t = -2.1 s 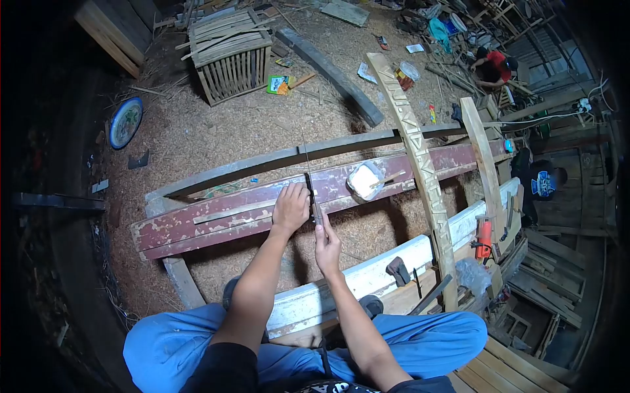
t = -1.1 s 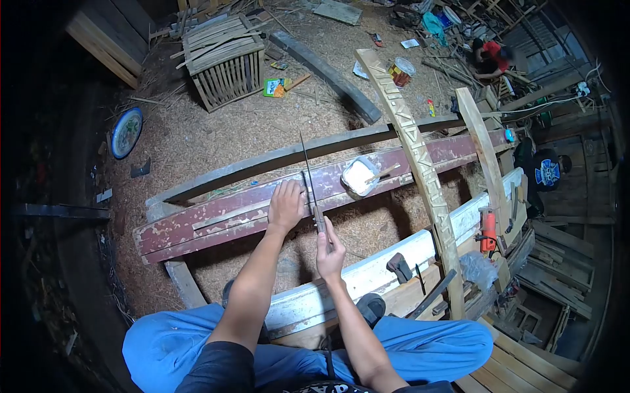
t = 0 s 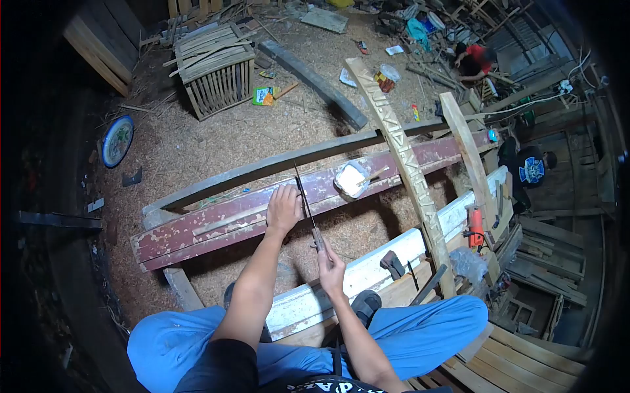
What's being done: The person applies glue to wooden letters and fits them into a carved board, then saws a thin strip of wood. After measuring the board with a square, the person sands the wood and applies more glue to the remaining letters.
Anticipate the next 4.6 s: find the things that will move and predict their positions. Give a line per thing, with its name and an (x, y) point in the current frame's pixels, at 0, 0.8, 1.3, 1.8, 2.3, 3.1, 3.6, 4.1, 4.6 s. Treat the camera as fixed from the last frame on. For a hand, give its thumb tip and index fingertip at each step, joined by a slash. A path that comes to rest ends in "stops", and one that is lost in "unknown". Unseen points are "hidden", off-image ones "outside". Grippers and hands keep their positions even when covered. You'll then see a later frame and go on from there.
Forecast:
hand saw with brown handle: (308, 208) (306, 177) (304, 176) (301, 174) (301, 186) stops
thin pale wood strip: (244, 215) (252, 224) (254, 214) (252, 214) (255, 205) (243, 205) stops
metal try square with red handle: (429, 285) (429, 285) (429, 285) (429, 285) (429, 285) (429, 285) (422, 307) (421, 307) (412, 287)
left hand: (300, 196)/(297, 191) (266, 196)/(265, 190) (273, 190)/(274, 186) (273, 186)/(271, 184) (325, 184)/(324, 182) (409, 238)/(424, 215) (426, 247)/(441, 229) (423, 247)/(434, 234) (413, 244)/(423, 230)
right hand: (322, 248)/(325, 233) (298, 215)/(307, 188) (301, 218)/(311, 198) (301, 210)/(311, 197) (349, 227)/(348, 211) (430, 250)/(450, 231) (436, 265)/(456, 258) (435, 277)/(454, 268) (416, 259)/(431, 246)

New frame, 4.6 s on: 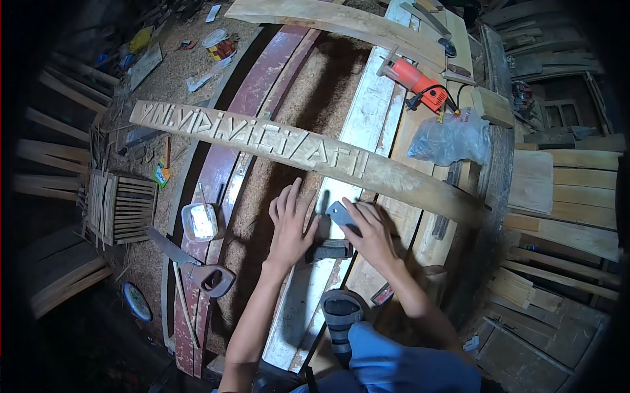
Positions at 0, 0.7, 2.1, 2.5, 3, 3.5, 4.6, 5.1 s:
long wooden board with raised letters: (310, 152) (320, 156) (109, 224) (82, 359) outside hidden hidden hidden
metal try square with red handle: (372, 257) (358, 253) stops
left hand: (317, 217)/(312, 188) (308, 167)/(325, 120) (106, 266)/(43, 192) unknown
right hand: (343, 226)/(345, 196) (367, 192)/(373, 140) (263, 227)/(156, 183) unknown

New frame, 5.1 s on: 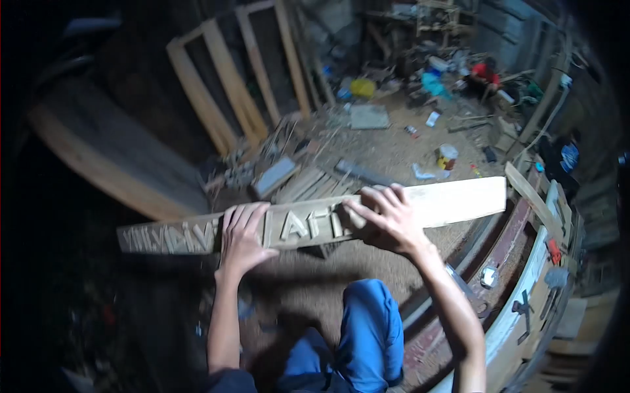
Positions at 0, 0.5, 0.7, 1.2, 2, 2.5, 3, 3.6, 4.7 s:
long wooden board with raised letters: (300, 223) (245, 196) (254, 182) (256, 163) (240, 177) (246, 172) (243, 151) (241, 135) (281, 127)
left hand: (271, 248)/(268, 205) (226, 217)/(224, 178) (237, 199)/(239, 165) (242, 171)/(253, 146) (231, 181)/(250, 162) (235, 170)/(254, 153) (237, 155)/(254, 144) (239, 138)/(254, 129) (277, 123)/(295, 119)
right hand: (365, 227)/(345, 198) (300, 199)/(275, 173) (306, 192)/(287, 164) (291, 196)/(292, 159) (238, 227)/(264, 193) (245, 217)/(267, 186) (234, 194)/(255, 171) (224, 163)/(241, 148) (261, 156)/(280, 146)

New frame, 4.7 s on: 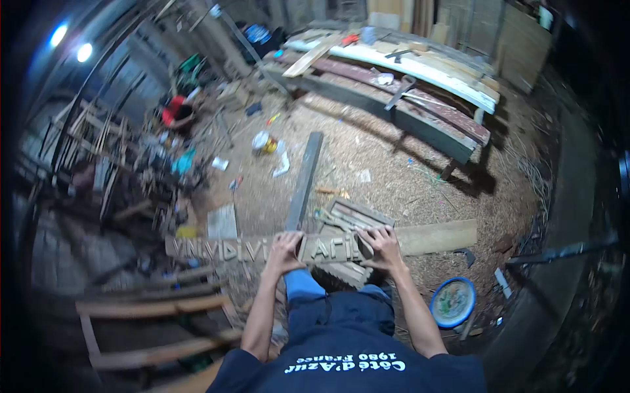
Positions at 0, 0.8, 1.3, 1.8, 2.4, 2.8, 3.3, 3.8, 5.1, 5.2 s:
long wooden board with raised letters: (317, 248) (327, 249) (349, 243) (346, 242) (345, 239) (350, 233) (349, 232) (354, 235) stops
left hand: (304, 264)/(303, 231) (317, 252)/(328, 235) (340, 244)/(349, 229) (337, 243)/(347, 228) (338, 241)/(348, 226) (341, 236)/(348, 220) (344, 237)/(353, 220) (340, 234)/(349, 219) (306, 243)/(307, 231) (302, 241)/(302, 229)
right hand: (362, 262)/(356, 226) (346, 272)/(354, 251) (367, 258)/(374, 239) (362, 259)/(370, 241) (363, 257)/(373, 240) (370, 248)/(376, 226) (372, 251)/(381, 231) (371, 250)/(381, 229) (349, 255)/(351, 255) (355, 257)/(358, 257)

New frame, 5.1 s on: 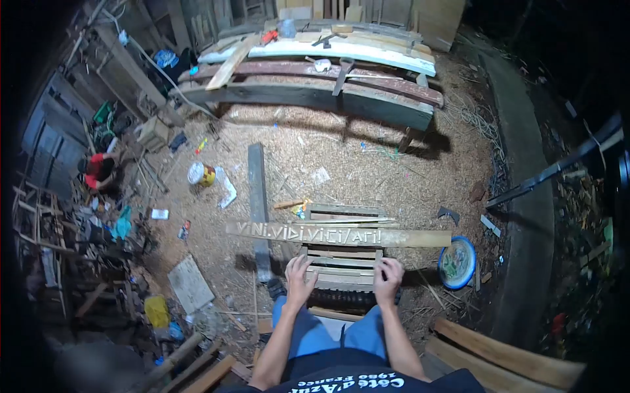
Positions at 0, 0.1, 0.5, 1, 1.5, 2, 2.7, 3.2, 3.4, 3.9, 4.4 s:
left hand: (316, 272)/(311, 258) (316, 273)/(311, 258) (405, 274)/(405, 259) (520, 272)/(523, 258) (546, 234)/(544, 222) (554, 170)/(550, 163) (535, 89)/(530, 87) (503, 76)/(499, 76) (496, 79)/(493, 80) (415, 88)/(409, 91) (363, 74)/(359, 77)
right hand: (376, 264)/(379, 263) (393, 263)/(396, 262) (460, 279)/(459, 275) (532, 283)/(533, 275) (556, 262)/(557, 258) (566, 185)/(567, 183) (542, 101)/(539, 97) (509, 75)/(505, 75) (493, 68)/(491, 67) (424, 63)/(417, 59) (382, 59)/(377, 57)

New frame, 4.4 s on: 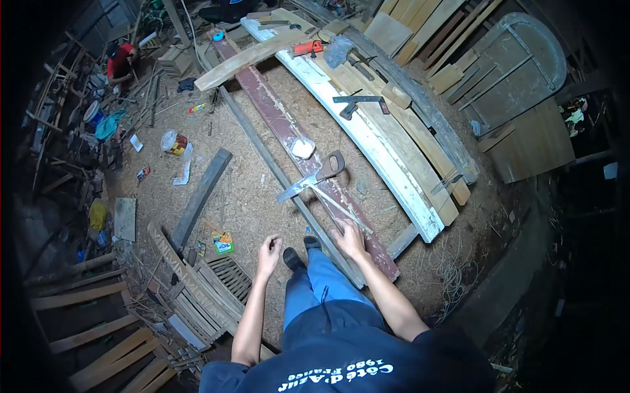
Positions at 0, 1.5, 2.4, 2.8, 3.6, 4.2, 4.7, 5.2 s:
hand saw with brown handle: (312, 180) (310, 181) (221, 245) (199, 344) (201, 344) (189, 331) (198, 308) (201, 310)
thin pale wood strip: (341, 207) (290, 215) (219, 306) (220, 384) (208, 387) (202, 348) (203, 326) (183, 347)
left hand: (281, 237)/(280, 232) (288, 194)/(292, 195) (197, 295)/(198, 284) (202, 382)/(197, 374) (198, 383)/(193, 376) (192, 341)/(190, 337) (197, 322)/(193, 318) (186, 354)/(190, 351)
right hand: (333, 229)/(337, 216) (334, 191)/(329, 182) (259, 273)/(255, 252) (224, 365)/(218, 352) (217, 360)/(214, 350) (206, 354)/(196, 348) (212, 331)/(203, 322) (220, 361)/(218, 356)

